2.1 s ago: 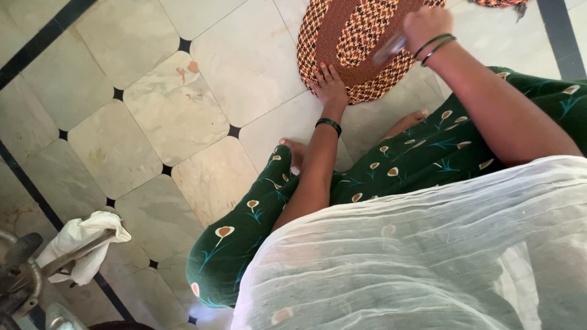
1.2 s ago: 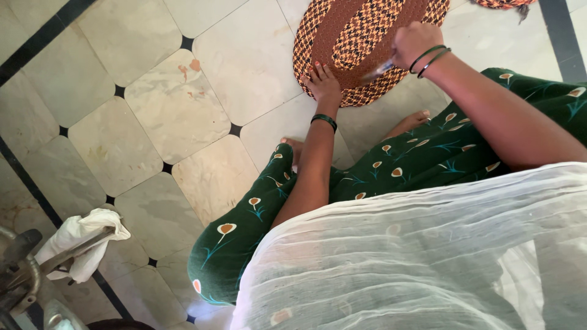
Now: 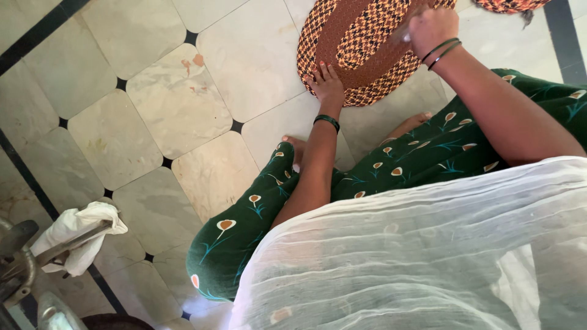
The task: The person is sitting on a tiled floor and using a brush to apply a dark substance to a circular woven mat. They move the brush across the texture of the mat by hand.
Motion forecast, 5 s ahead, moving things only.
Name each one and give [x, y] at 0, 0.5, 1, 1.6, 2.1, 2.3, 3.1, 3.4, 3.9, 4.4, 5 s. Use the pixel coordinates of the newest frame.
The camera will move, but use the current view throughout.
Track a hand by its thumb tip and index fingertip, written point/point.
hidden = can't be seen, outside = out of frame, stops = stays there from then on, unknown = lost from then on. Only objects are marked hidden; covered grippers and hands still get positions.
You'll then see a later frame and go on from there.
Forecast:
white-handled paint brush: [403, 35] [404, 35] [415, 33] [402, 35] [402, 38] [394, 40] [393, 62] [389, 65] [378, 66] [380, 59] [403, 35]
left hand: [334, 88]/[327, 63] [334, 88]/[327, 63] [334, 89]/[327, 64] [335, 89]/[328, 64] [358, 94]/[346, 74] [372, 103]/[350, 78] [356, 94]/[343, 82] [351, 92]/[331, 74] [345, 93]/[329, 68] [344, 93]/[328, 70] [332, 88]/[333, 69]
right hand: [416, 34]/[421, 32] [411, 39]/[419, 32] [420, 32]/[429, 29] [412, 37]/[420, 30] [415, 33]/[427, 23] [393, 46]/[395, 41] [392, 75]/[395, 58] [388, 77]/[388, 62] [370, 79]/[377, 64] [376, 68]/[378, 56] [391, 43]/[399, 34]

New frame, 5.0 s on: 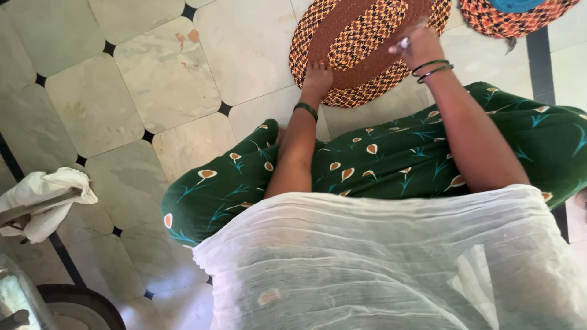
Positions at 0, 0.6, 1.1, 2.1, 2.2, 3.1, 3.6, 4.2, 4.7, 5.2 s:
white-handled paint brush: [401, 45] [396, 48] [386, 57] [388, 59] [391, 58] [384, 54] [380, 54] [376, 57] [386, 58] [389, 62]
left hand: [323, 84]/[327, 65] [337, 91]/[346, 75] [338, 97]/[349, 77] [349, 94]/[343, 80] [352, 97]/[343, 80] [335, 102]/[339, 71] [328, 106]/[334, 72] [331, 99]/[334, 72] [330, 101]/[333, 73] [339, 91]/[333, 73]
right hand: [388, 50]/[397, 43] [388, 55]/[392, 48] [382, 62]/[385, 54] [384, 58]/[389, 57] [388, 56]/[395, 50] [380, 56]/[385, 49] [377, 54]/[383, 51] [375, 57]/[378, 52] [383, 57]/[390, 50] [386, 60]/[389, 52]

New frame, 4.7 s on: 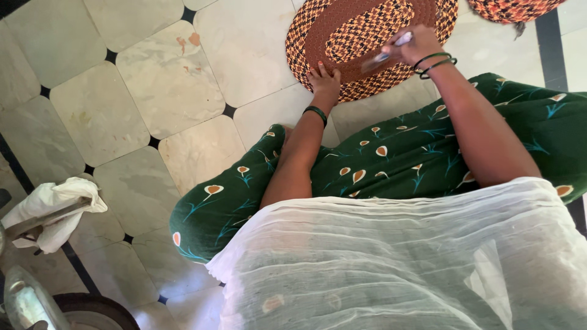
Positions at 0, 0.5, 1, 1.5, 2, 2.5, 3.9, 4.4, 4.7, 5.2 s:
white-handled paint brush: [387, 52] [390, 56] [397, 55] [398, 56] [400, 57] [396, 55] [389, 56] [387, 54] [410, 43] [409, 41]
left hand: [331, 99]/[333, 70] [340, 88]/[333, 70] [346, 97]/[333, 75] [340, 95]/[328, 71] [351, 97]/[326, 70] [341, 94]/[323, 69] [354, 92]/[348, 77] [355, 91]/[348, 73] [356, 91]/[351, 75] [359, 95]/[351, 77]
right hand: [384, 52]/[391, 44] [386, 54]/[390, 46] [392, 52]/[399, 44] [393, 54]/[399, 46] [395, 55]/[402, 46] [393, 54]/[398, 46] [387, 53]/[394, 48] [386, 56]/[390, 49] [403, 44]/[408, 38] [403, 42]/[408, 36]

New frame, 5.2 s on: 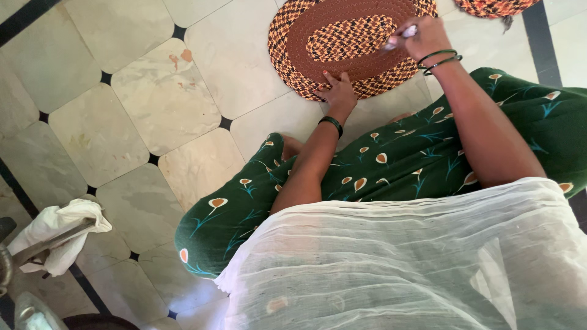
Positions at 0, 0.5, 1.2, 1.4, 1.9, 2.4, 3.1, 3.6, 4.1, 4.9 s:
white-handled paint brush: [397, 39] [399, 39] [390, 59] [409, 43] [405, 45] [401, 46] [397, 64] [398, 60] [401, 50] [401, 58]
left hand: [353, 96]/[344, 78] [354, 97]/[340, 77] [338, 91]/[334, 75] [336, 89]/[332, 74] [332, 83]/[330, 73] [326, 80]/[325, 73] [314, 82]/[314, 64] [358, 103]/[340, 79] [348, 102]/[345, 79] [349, 104]/[346, 80]
right hand: [391, 41]/[395, 34] [390, 41]/[396, 36] [385, 61]/[391, 53] [399, 50]/[412, 41] [396, 55]/[403, 46] [394, 52]/[399, 45] [391, 65]/[395, 57] [393, 61]/[397, 51] [393, 50]/[406, 43] [408, 47]/[413, 43]

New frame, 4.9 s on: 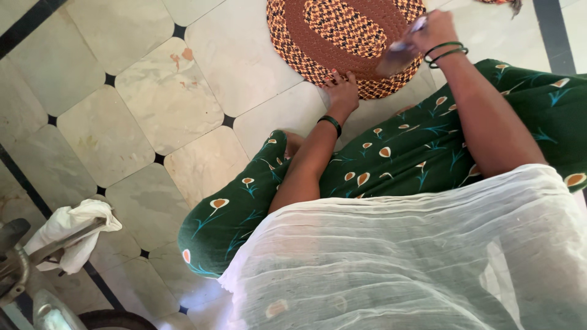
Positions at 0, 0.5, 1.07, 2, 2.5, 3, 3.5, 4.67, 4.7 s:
brown oval braided mat: [346, 27] [346, 27] [346, 27] [346, 27] [342, 25] [344, 21] [345, 14] stops
white-handled paint brush: [402, 46] [410, 33] [414, 18] [416, 14] [410, 24] [400, 37] [382, 51] [405, 27] [406, 25]
left hand: [351, 96]/[347, 72] [350, 96]/[346, 72] [351, 96]/[346, 72] [356, 89]/[346, 72] [361, 90]/[344, 72] [337, 78]/[334, 67] [358, 90]/[333, 66] [350, 94]/[333, 69] [350, 94]/[333, 69]
right hand: [408, 34]/[413, 30] [412, 22]/[416, 21] [416, 22]/[415, 18] [417, 18]/[419, 12] [416, 22]/[419, 18] [406, 33]/[408, 30] [386, 45]/[388, 45] [406, 29]/[408, 27] [408, 27]/[409, 24]

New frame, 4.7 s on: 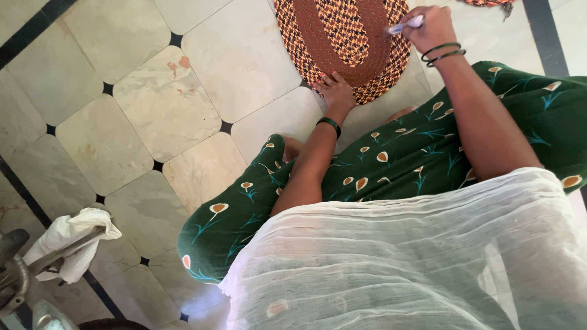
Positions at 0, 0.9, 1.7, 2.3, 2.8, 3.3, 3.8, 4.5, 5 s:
brown oval braided mat: [342, 20] [342, 20] [342, 20] [342, 20] [342, 20] [347, 19] [372, 26] [371, 16] [371, 12]
white-handled paint brush: [402, 27] [403, 28] [386, 50] [403, 24] [414, 20] [404, 30] [403, 37] [385, 44] [393, 42]
left hand: [347, 95]/[331, 70] [350, 97]/[332, 71] [350, 94]/[332, 70] [358, 93]/[334, 70] [357, 93]/[336, 72] [341, 82]/[332, 69] [332, 83]/[332, 66] [341, 79]/[340, 66] [344, 96]/[342, 68]
right hand: [404, 28]/[405, 25] [404, 30]/[405, 26] [392, 45]/[391, 40] [408, 26]/[408, 21] [410, 20]/[416, 19] [404, 31]/[405, 28] [402, 40]/[404, 33] [404, 48]/[406, 42] [409, 36]/[416, 24]

